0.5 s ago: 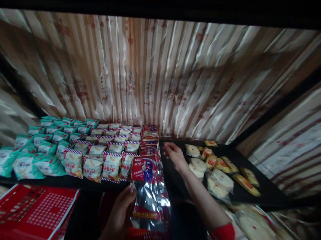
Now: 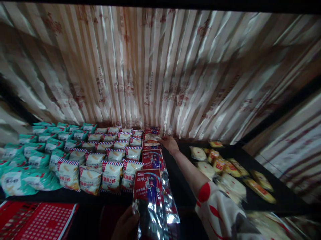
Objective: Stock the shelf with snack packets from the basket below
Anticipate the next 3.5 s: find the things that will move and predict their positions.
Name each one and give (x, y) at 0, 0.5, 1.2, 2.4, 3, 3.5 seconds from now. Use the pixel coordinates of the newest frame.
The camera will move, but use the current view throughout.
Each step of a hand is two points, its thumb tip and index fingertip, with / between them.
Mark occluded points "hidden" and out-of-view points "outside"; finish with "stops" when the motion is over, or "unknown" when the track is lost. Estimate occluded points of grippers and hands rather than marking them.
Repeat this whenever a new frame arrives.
red and silver foil snack packet: (152, 210) (152, 207) (153, 171) (155, 163) stops
right hand: (160, 139)/(160, 140) (159, 141)/(159, 137) (161, 154)/(158, 150) (147, 160)/(146, 155) (147, 159)/(144, 155) (146, 154)/(145, 152)

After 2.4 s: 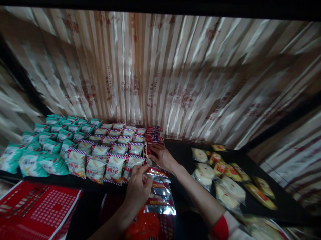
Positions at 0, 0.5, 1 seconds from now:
left hand: (149, 175)/(150, 169) (148, 181)/(152, 176) (149, 186)/(145, 174)

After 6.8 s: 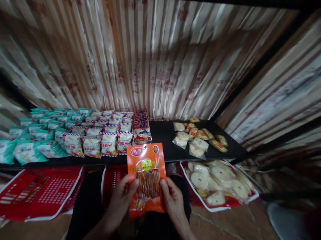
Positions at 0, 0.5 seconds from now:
orange snack stick packet: (147, 179) (173, 140)
left hand: (140, 179)/(142, 176) (172, 160)/(170, 148)
right hand: (160, 181)/(156, 187) (182, 141)/(178, 145)

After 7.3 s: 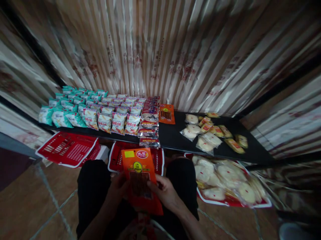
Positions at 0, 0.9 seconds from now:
orange snack stick packet: (141, 180) (185, 160)
left hand: (133, 180)/(132, 171) (181, 151)/(183, 153)

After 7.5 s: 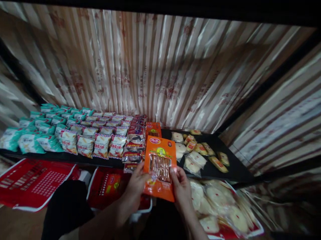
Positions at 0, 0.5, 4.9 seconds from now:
orange snack stick packet: (160, 167) (163, 140) (148, 141)
left hand: (155, 174)/(152, 161) (164, 157)/(159, 148) unknown
right hand: (171, 169)/(169, 170) (169, 142)/(168, 143) (108, 206)/(108, 197)

